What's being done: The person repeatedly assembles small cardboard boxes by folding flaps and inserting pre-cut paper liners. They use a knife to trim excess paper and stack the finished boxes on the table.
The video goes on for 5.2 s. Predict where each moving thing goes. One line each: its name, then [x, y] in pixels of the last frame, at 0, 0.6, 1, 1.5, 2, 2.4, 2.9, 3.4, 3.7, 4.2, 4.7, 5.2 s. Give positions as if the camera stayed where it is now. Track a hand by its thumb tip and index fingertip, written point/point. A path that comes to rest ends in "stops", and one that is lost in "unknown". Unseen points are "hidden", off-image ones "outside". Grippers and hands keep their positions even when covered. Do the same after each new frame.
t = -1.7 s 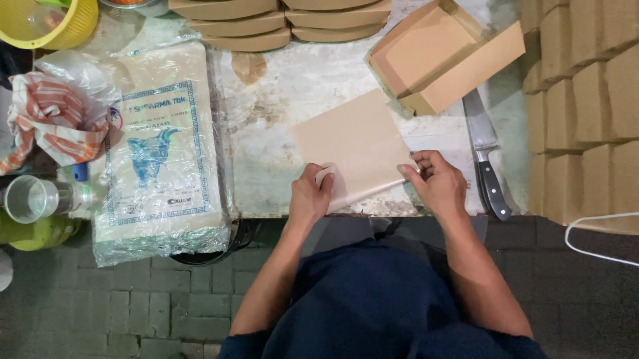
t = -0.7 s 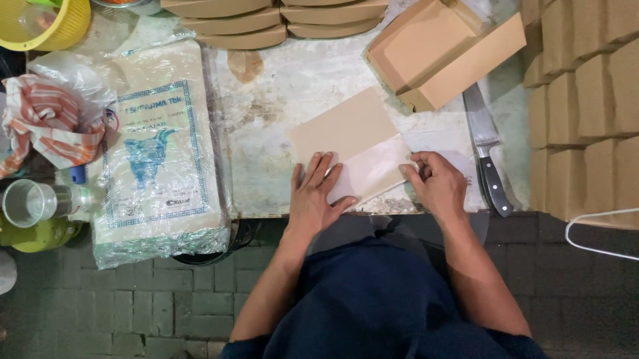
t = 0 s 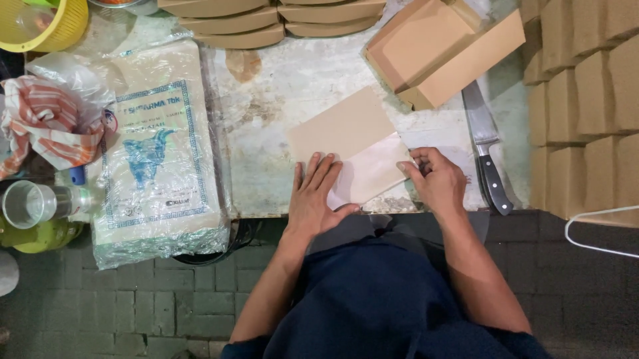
brown paper sheet: [349, 148] [350, 148] [347, 150] [346, 145] [341, 151] [343, 148] [333, 152] [331, 151] [336, 152] stops
black-handled kitchen knife: [483, 147] [483, 147] [483, 147] [483, 147] [483, 147] [483, 147] [481, 142] [454, 252] [444, 255] [438, 244] [384, 206] [435, 200]
left hand: [361, 209]/[341, 163] [360, 208]/[342, 164] [360, 208]/[340, 163] [363, 200]/[331, 163] [356, 179]/[363, 155] [362, 169]/[366, 145] [369, 202]/[356, 148] [359, 175]/[350, 142] [359, 175]/[347, 143] [363, 182]/[349, 145] [365, 191]/[363, 155] [364, 193]/[363, 157]
right hand: [403, 167]/[414, 156] [404, 166]/[416, 155] [365, 194]/[395, 148] [422, 163]/[449, 132] [370, 200]/[379, 163] [361, 258]/[354, 235] [470, 181]/[492, 155] [469, 301]/[470, 277] [466, 304]/[466, 278] [451, 284]/[451, 261] [386, 242]/[384, 226] [430, 241]/[427, 244]

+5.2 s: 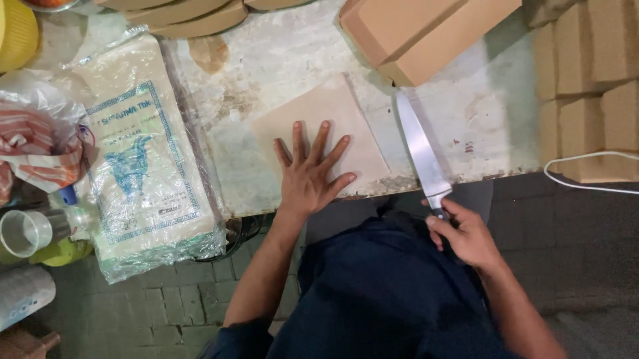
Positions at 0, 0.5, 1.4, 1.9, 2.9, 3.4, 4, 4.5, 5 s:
brown paper sheet: [319, 138] [328, 156] [331, 150] [331, 151] [335, 165] [329, 162] [308, 166] [276, 121] [268, 108]
narrow paper liner: hidden hidden hidden hidden hidden [370, 163] [352, 158] [315, 124] [300, 102]
black-handled kitchen knife: [431, 177] [457, 218] [450, 231] [450, 231] [406, 186] [450, 185] [497, 152] [510, 98] [512, 93]
left hand: [355, 177]/[349, 139] [374, 208]/[370, 181] [372, 206]/[353, 193] [375, 207]/[364, 185] [398, 153]/[391, 113] [397, 159]/[386, 115] [355, 210]/[358, 198] [337, 171]/[305, 129] [298, 148]/[301, 139]
right hand: [432, 220]/[428, 223] [465, 265]/[456, 247] [465, 275]/[454, 260] [465, 275]/[452, 260] [405, 227]/[405, 213] [439, 231]/[433, 219] [473, 192]/[502, 173] [476, 158]/[494, 123] [441, 111]/[470, 56]

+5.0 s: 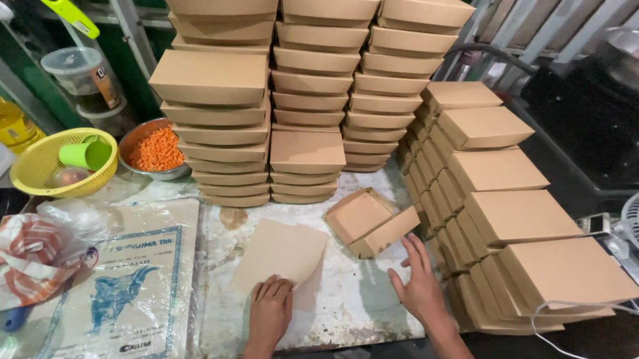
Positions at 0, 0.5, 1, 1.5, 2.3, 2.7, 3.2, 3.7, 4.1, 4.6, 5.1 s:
narrow paper liner: [298, 257] [279, 258] [332, 256] [347, 262] [355, 275] [358, 284] [363, 292] [362, 296] stops
hinged cardboard food box: [371, 223] [368, 231] [353, 265] [330, 275] [337, 275] [337, 279] stops
left hand: [289, 293]/[292, 286] [254, 277]/[249, 269] [352, 276]/[352, 276] [358, 297]/[363, 295] [360, 307]/[355, 309] [349, 308]/[347, 309] [348, 317]/[346, 321] [352, 325]/[346, 333] [354, 326]/[347, 334] [365, 354]/[340, 338] outside/[351, 312]
right hand: [391, 270]/[401, 241] [384, 262]/[380, 254] [405, 302]/[396, 295] [374, 332]/[367, 323] [374, 264]/[378, 254] [387, 274]/[393, 271] [389, 278]/[397, 278] [386, 278]/[392, 283] [386, 278]/[392, 281] [380, 293]/[384, 286] [378, 300]/[368, 290]

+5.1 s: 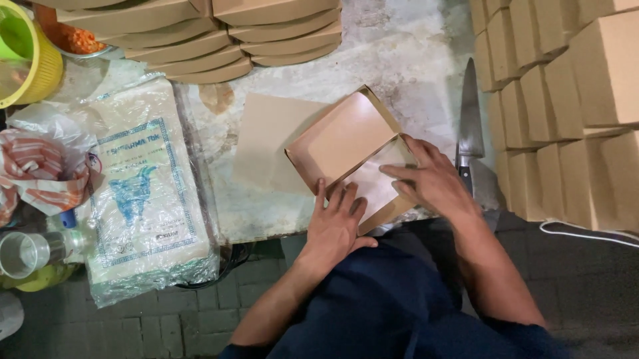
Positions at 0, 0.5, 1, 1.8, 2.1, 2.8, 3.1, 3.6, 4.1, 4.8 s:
hinged cardboard food box: [355, 157] [356, 157] [361, 157] [379, 181] [377, 170] [379, 161] [380, 161] [400, 170] outside outside
left hand: [377, 246]/[363, 199] [344, 197]/[316, 172] [311, 182]/[303, 142] [349, 219]/[351, 187] [350, 213]/[348, 195] [359, 214]/[357, 190] [362, 218]/[359, 191] [400, 225]/[366, 164] [467, 109]/[555, 95] [433, 32]/outside
right hand: [397, 182]/[386, 171] [397, 185]/[394, 153] [398, 172]/[416, 151] [402, 163]/[415, 166] [365, 250]/[384, 202] [364, 205]/[372, 193] [368, 202]/[376, 191] [409, 236]/[414, 185] [388, 198]/[400, 177] [396, 195]/[391, 187]

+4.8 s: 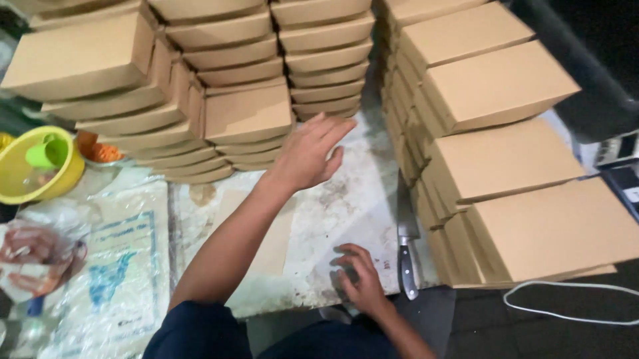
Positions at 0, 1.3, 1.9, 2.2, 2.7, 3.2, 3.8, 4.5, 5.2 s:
brown paper sheet: [262, 239] [325, 256] stops
left hand: [340, 148]/[354, 124] [294, 278]/[288, 289] [288, 264]/[280, 268] [285, 262]/[278, 268] [287, 264]/[278, 263] [284, 262]/[275, 251] [283, 261]/[286, 253] [309, 273]/[282, 243] [309, 284]/[282, 245]
right hand: [341, 269]/[337, 263] [358, 263]/[367, 244] [349, 257]/[364, 242] [347, 255]/[361, 240] [349, 255]/[357, 243] [350, 254]/[355, 243] [350, 253]/[355, 244] [341, 260]/[346, 239] [342, 268]/[357, 235]

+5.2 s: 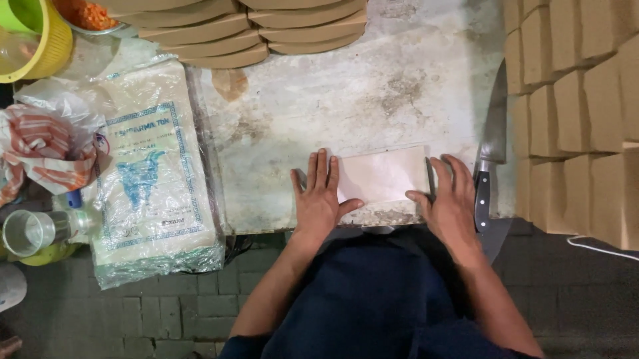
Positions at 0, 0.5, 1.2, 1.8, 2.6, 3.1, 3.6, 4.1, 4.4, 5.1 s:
brown paper sheet: [379, 176] [383, 174] [376, 176] [382, 182] [394, 174] [405, 131] [407, 130] [410, 132] [416, 129] [429, 163]
black-handled kitchen knife: [490, 154] [490, 154] [490, 154] [495, 150] [461, 207] [452, 227] [456, 244] [436, 223] [432, 214] [451, 242]
left hand: [363, 204]/[334, 158] [367, 205]/[338, 155] [355, 208]/[323, 156] [346, 205]/[345, 170] [384, 233]/[391, 194] [415, 186]/[404, 159] [418, 177]/[408, 162] [447, 158]/[433, 118] [455, 172]/[442, 124] [462, 218]/[454, 158]
right hand: [407, 193]/[433, 157] [398, 196]/[418, 165] [393, 194]/[412, 165] [458, 203]/[485, 179] [460, 246]/[459, 224] [462, 274]/[467, 255] [467, 282]/[465, 266] [429, 270]/[451, 246] [421, 239]/[423, 250] [443, 267]/[441, 282]

